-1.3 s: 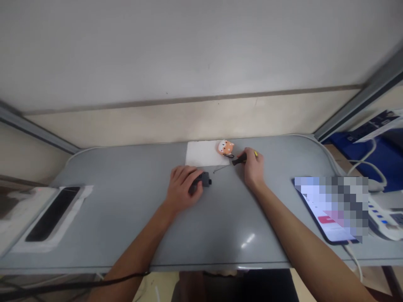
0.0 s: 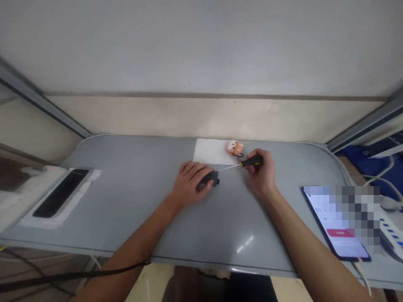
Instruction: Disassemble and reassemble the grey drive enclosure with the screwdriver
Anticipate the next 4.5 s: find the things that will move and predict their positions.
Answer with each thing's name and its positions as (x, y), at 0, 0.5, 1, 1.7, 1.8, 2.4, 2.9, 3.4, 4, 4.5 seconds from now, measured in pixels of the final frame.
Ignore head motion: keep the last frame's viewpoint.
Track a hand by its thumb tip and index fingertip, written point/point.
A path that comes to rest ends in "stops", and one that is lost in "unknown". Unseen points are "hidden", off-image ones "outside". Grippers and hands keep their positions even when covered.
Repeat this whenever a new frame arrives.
black and yellow screwdriver: (246, 163) (244, 162) (243, 158) (246, 160) (246, 160) (266, 166) (241, 198) (238, 192) (220, 196) (241, 173)
tiny black screw: hidden hidden hidden hidden hidden hidden hidden hidden (202, 190) (210, 176)
left hand: (209, 180)/(214, 172) (207, 178)/(214, 173) (199, 177)/(208, 167) (192, 169)/(194, 172) (195, 170)/(196, 169) (207, 168)/(205, 163) (206, 166)/(207, 167) (200, 164)/(204, 166) (203, 169)/(206, 168) (205, 178)/(210, 174)
right hand: (256, 151)/(252, 158) (256, 150)/(250, 157) (257, 149)/(248, 156) (260, 149)/(254, 156) (260, 149)/(254, 156) (283, 156)/(267, 165) (241, 185)/(246, 204) (245, 179)/(244, 198) (223, 192)/(219, 202) (255, 161)/(242, 172)

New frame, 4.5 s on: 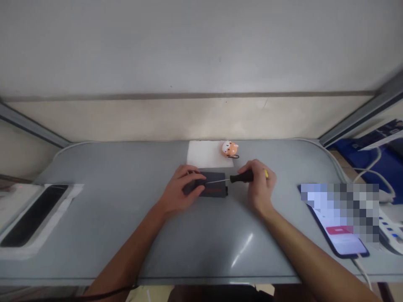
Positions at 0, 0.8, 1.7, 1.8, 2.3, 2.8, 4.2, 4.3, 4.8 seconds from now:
black and yellow screwdriver: (239, 178) (241, 167) (247, 167) (247, 170) (242, 175) (243, 179) (245, 181) (251, 172) (246, 168)
grey drive enclosure body: (210, 185) (210, 185) (202, 195) (200, 195) (201, 194) (200, 196) (205, 198) (209, 200) (213, 205)
grey enclosure cover: (212, 184) (209, 184) (203, 193) (201, 194) (202, 194) (201, 195) (205, 196) (210, 199) (213, 203)
tiny black screw: (205, 183) (198, 159) stops
tiny black screw: hidden hidden hidden hidden hidden (220, 197) (221, 200) (222, 187) (215, 176)
left hand: (201, 184)/(206, 180) (199, 159)/(199, 160) (200, 181)/(206, 171) (201, 179)/(207, 175) (204, 179)/(206, 176) (206, 180)/(206, 176) (205, 182)/(208, 178) (204, 185)/(210, 179) (217, 178)/(216, 183)
right hand: (252, 164)/(240, 177) (255, 157)/(244, 165) (258, 155)/(249, 164) (255, 157)/(247, 167) (250, 161)/(244, 172) (248, 164)/(243, 177) (252, 163)/(246, 177) (262, 157)/(253, 168) (260, 154)/(249, 164)

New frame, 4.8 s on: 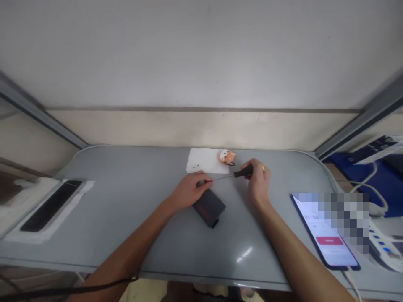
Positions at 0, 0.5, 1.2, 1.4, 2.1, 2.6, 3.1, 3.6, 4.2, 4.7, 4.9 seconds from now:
black and yellow screwdriver: (239, 174) (243, 170) (247, 174) (248, 185) (239, 197) (242, 194) (219, 205) (247, 190) (232, 192) (222, 196) (224, 196)
grey drive enclosure body: (208, 207) (208, 207) (208, 207) (206, 207) (214, 202) (215, 201) (211, 202) (208, 201) stops
grey enclosure cover: (209, 206) (209, 206) (209, 206) (206, 206) (215, 200) (216, 200) (213, 201) (242, 201) stops
tiny black screw: (211, 180) (193, 161) stops
left hand: (213, 183)/(212, 187) (194, 162)/(192, 164) (198, 182)/(200, 175) (195, 214)/(208, 189) (204, 220)/(214, 188) (207, 218)/(216, 187) (213, 225)/(218, 189) (202, 213)/(211, 188) (207, 212)/(214, 192) stops
right hand: (252, 161)/(242, 171) (256, 159)/(246, 166) (258, 161)/(249, 170) (250, 166)/(248, 180) (236, 179)/(241, 195) (243, 178)/(247, 194) (217, 194)/(217, 210) (250, 174)/(249, 189) (237, 178)/(234, 195) (223, 186)/(224, 202) (227, 183)/(224, 199)

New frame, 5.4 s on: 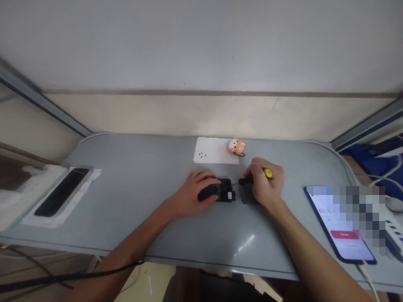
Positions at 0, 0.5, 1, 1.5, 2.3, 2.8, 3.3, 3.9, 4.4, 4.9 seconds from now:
black and yellow screwdriver: (246, 180) (251, 176) (244, 180) (243, 180) (239, 171) (238, 176) (241, 172) (242, 174) (245, 168) (239, 160)
tiny black screw: hidden hidden hidden hidden hidden (223, 186) (222, 153) (224, 156) stops
left hand: (216, 196)/(222, 185) (223, 188)/(223, 188) (218, 188)/(222, 189) (219, 190)/(222, 190) (217, 186)/(218, 188) (219, 190)/(219, 193) (223, 153)/(221, 156) (226, 200)/(228, 187) (226, 198)/(225, 192) (225, 197)/(223, 191)
right hand: (254, 165)/(248, 180) (262, 161)/(253, 175) (250, 164)/(246, 180) (249, 164)/(246, 181) (244, 162)/(240, 152) (244, 166)/(242, 173) (257, 155)/(250, 162) (251, 155)/(249, 161) (260, 147)/(250, 156) (252, 144)/(237, 146)

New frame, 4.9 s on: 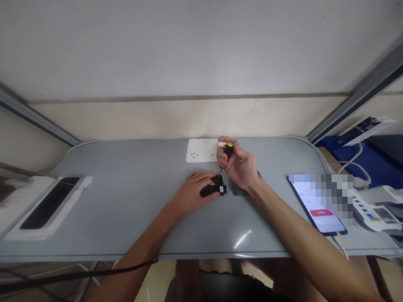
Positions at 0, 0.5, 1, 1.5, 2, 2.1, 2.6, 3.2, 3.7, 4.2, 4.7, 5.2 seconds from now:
black and yellow screwdriver: (227, 155) (228, 159) (230, 157) (228, 156) (226, 156) (225, 157) (226, 158) (225, 162) (224, 164) (228, 162) stops
right hand: (236, 139)/(223, 143) (240, 139)/(224, 148) (242, 136)/(228, 146) (235, 142)/(227, 148) (232, 146)/(225, 151) (231, 146)/(224, 152) (231, 147)/(225, 154) (230, 152)/(223, 160) (228, 151)/(221, 159) (234, 145)/(231, 152) stops

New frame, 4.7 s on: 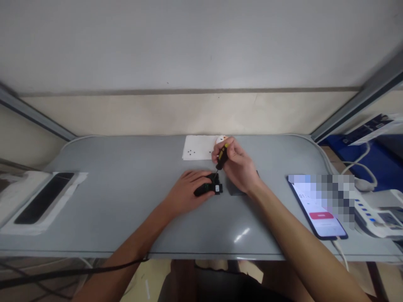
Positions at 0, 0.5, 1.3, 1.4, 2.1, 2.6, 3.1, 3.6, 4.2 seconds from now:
left hand: (213, 191)/(213, 187) (214, 192)/(212, 187) (211, 188)/(211, 183) (211, 188)/(211, 183) (211, 187)/(212, 182) (210, 187)/(210, 182) (210, 189)/(212, 173) stops
right hand: (227, 145)/(226, 151) (229, 142)/(225, 151) (235, 137)/(229, 144) (232, 137)/(230, 148) (233, 138)/(222, 150) (225, 144)/(215, 143) (232, 142)/(218, 148) (231, 143)/(217, 149) (231, 144)/(219, 151)

